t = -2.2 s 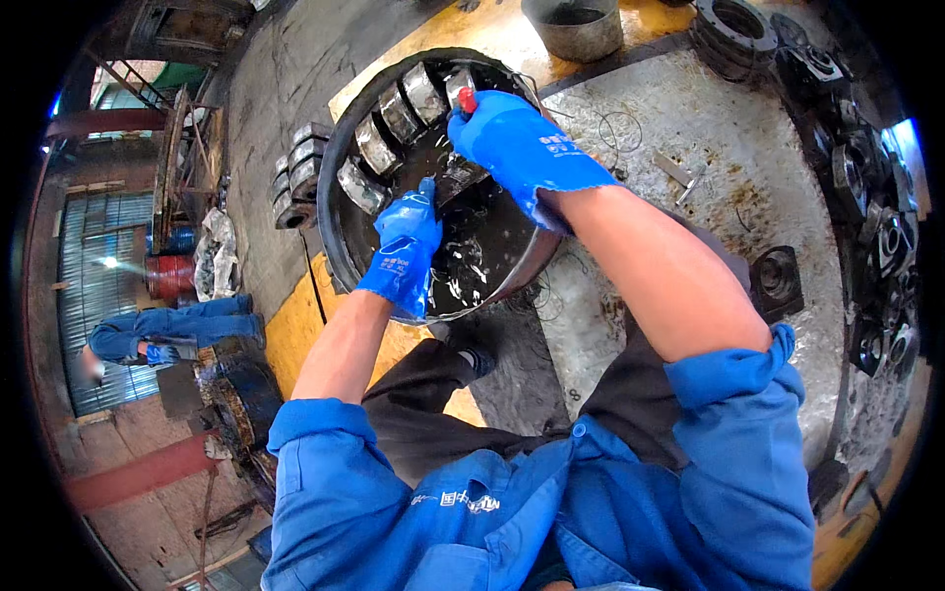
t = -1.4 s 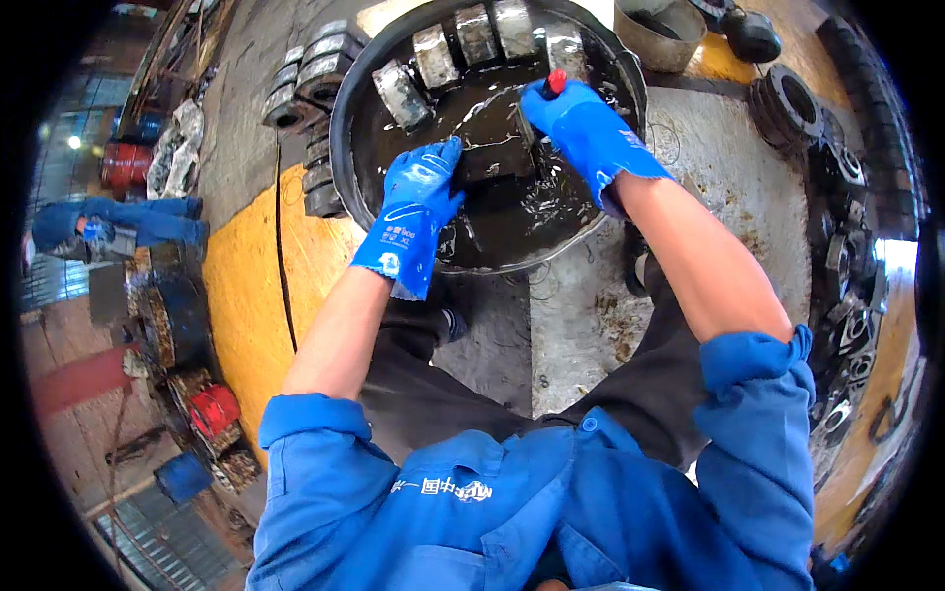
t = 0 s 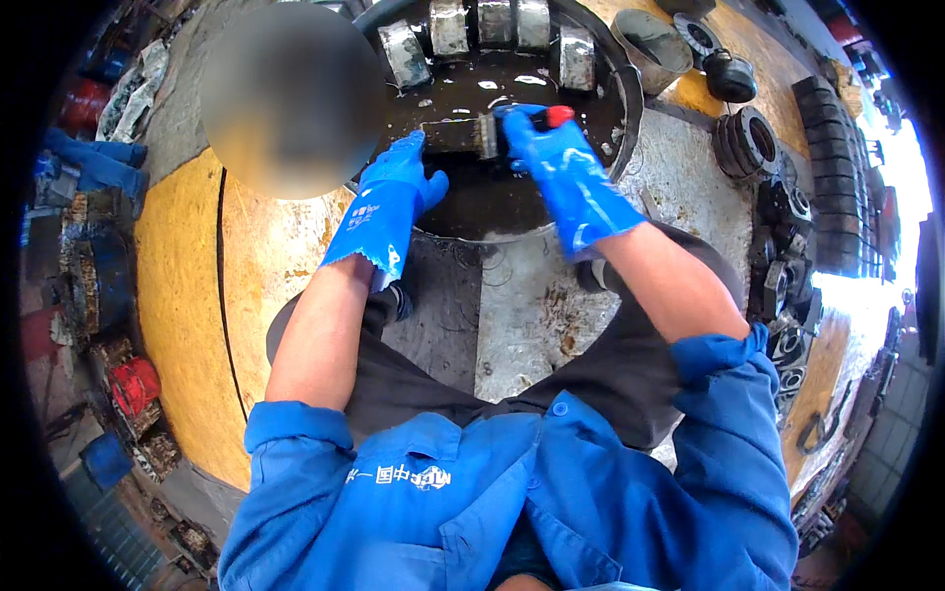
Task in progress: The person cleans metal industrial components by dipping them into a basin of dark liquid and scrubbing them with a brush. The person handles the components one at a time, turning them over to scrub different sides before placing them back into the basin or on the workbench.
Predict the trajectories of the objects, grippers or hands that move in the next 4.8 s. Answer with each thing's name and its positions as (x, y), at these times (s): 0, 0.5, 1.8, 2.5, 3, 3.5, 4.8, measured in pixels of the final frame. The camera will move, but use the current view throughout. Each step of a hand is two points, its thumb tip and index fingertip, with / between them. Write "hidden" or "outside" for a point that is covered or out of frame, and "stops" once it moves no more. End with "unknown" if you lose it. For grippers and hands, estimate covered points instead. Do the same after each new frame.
paintbrush with red-tipped black handle: (517, 127) (533, 128) (518, 137) (512, 156) (517, 147) (543, 150) (539, 96)
left hand: (436, 175)/(415, 131) (437, 175)/(411, 131) (443, 179)/(418, 133) (446, 178)/(420, 132) (443, 180)/(420, 135) (447, 180)/(422, 132) (392, 141)/(378, 109)
right hand: (505, 115)/(503, 123) (529, 114)/(525, 121) (523, 122)/(512, 120) (509, 148)/(498, 143) (516, 138)/(504, 136) (532, 141)/(521, 139) (521, 85)/(522, 91)

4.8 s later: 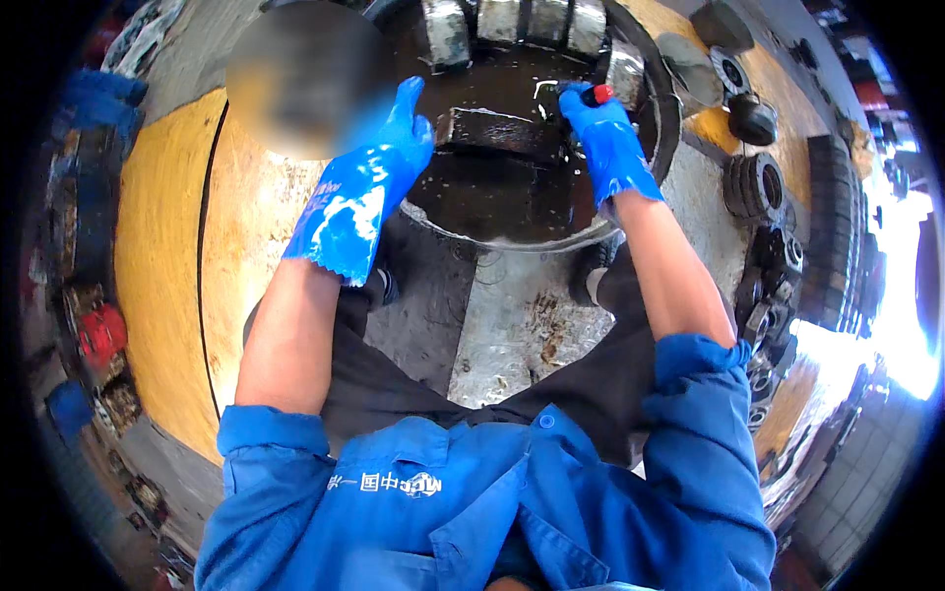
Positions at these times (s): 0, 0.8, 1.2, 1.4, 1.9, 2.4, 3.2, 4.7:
paintbrush with red-tipped black handle: (576, 103) (587, 119) (592, 134) (611, 127) (576, 133) (552, 130) (619, 112) (558, 112)
dark metal block with drilled end face: (496, 133) (488, 133) (498, 135) (501, 136) (495, 134) (487, 131) (525, 111) (471, 128)
left hand: (417, 123)/(406, 84) (427, 107)/(415, 71) (438, 115)/(427, 79) (440, 110)/(428, 76) (435, 115)/(426, 77) (441, 125)/(429, 86) (527, 165)/(549, 124) (461, 131)/(443, 89)
right hand: (560, 89)/(559, 95) (573, 106)/(566, 100) (590, 120)/(581, 117) (607, 113)/(598, 111) (573, 118)/(566, 129) (552, 114)/(547, 126) (624, 104)/(618, 111) (552, 105)/(549, 114)

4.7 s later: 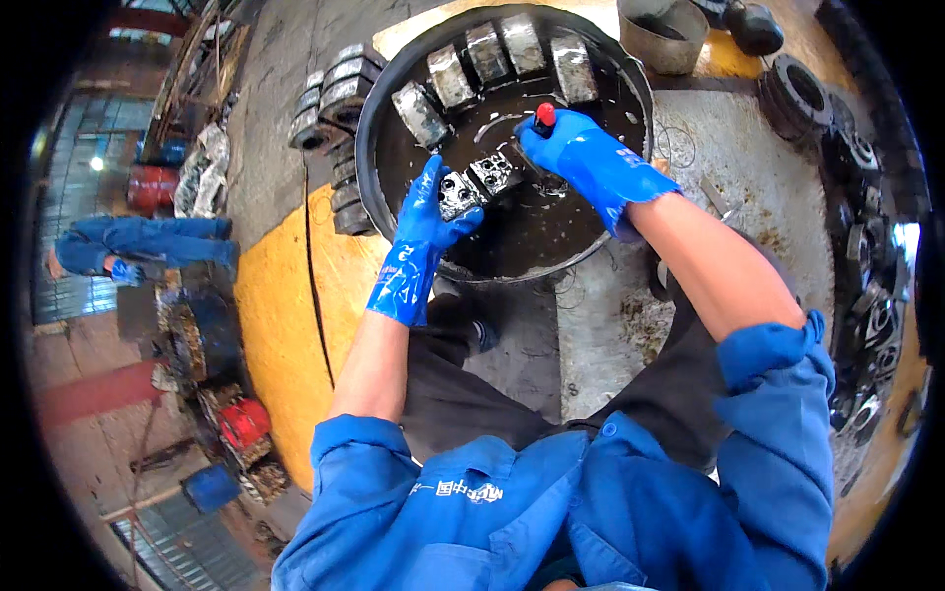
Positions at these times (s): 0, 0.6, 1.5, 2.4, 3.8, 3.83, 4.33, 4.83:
paintbrush with red-tipped black handle: (536, 136) (468, 180) (498, 158) (487, 171) (511, 33) (504, 36) (520, 43) (520, 43)
dark metal block with drilled end face: (478, 182) (459, 194) (471, 186) (473, 189) (489, 184) stops
thin hooked metal pliers: hidden hidden hidden hidden hidden hidden (632, 57) (604, 23)
left hand: (467, 189)/(445, 159) (439, 169)/(443, 157) (471, 196)/(444, 155) (477, 212)/(441, 164) (485, 216)/(447, 165) (482, 218)/(443, 169) (472, 204)/(442, 175) (482, 212)/(441, 164)
right hand: (523, 134)/(534, 140) (468, 174)/(463, 166) (497, 146)/(493, 143) (487, 170)/(473, 159) (542, 0)/(541, 7) outside/(541, 6) (624, 71)/(635, 72) (617, 20)/(631, 18)

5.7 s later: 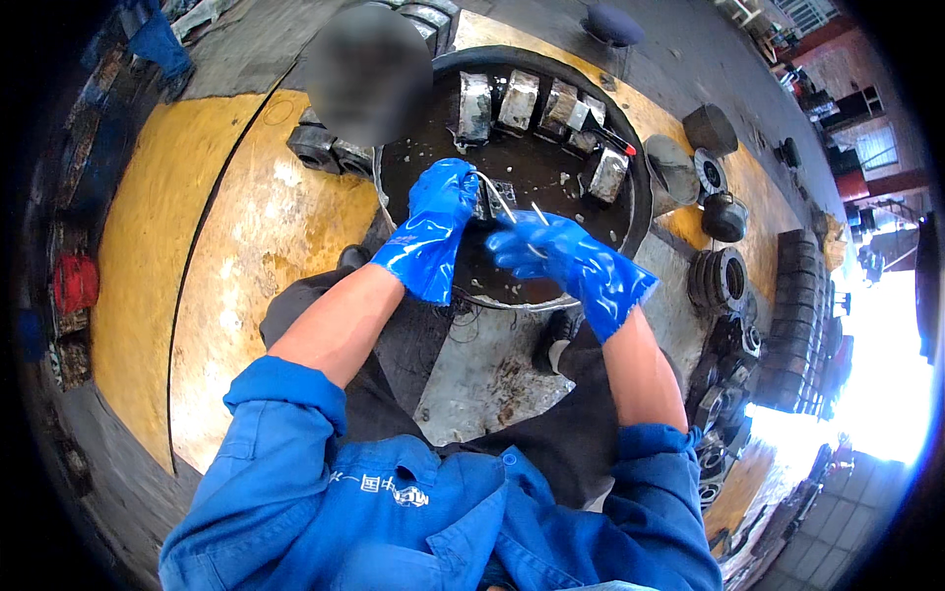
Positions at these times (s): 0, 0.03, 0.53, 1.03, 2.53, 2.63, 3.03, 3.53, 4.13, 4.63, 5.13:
thin hooked metal pliers: (509, 211) (510, 212) (565, 206) (508, 207) (502, 198) (500, 197) (500, 200) (503, 197) (497, 200) (532, 195) (534, 199)
left hand: (476, 181)/(468, 167) (478, 185)/(468, 166) (463, 219)/(469, 153) (460, 217)/(460, 150) (463, 221)/(457, 150) (467, 222)/(458, 151) (466, 223)/(458, 151) (465, 221)/(458, 149) (463, 223)/(457, 149) stops
right hand: (524, 223)/(505, 222) (521, 225)/(502, 224) (564, 230)/(561, 228) (526, 233)/(518, 231) (506, 224)/(497, 226) (504, 224)/(494, 224) (501, 227)/(490, 234) (513, 224)/(504, 227) (510, 229)/(499, 233) (540, 221)/(529, 230) (531, 226)/(523, 234)

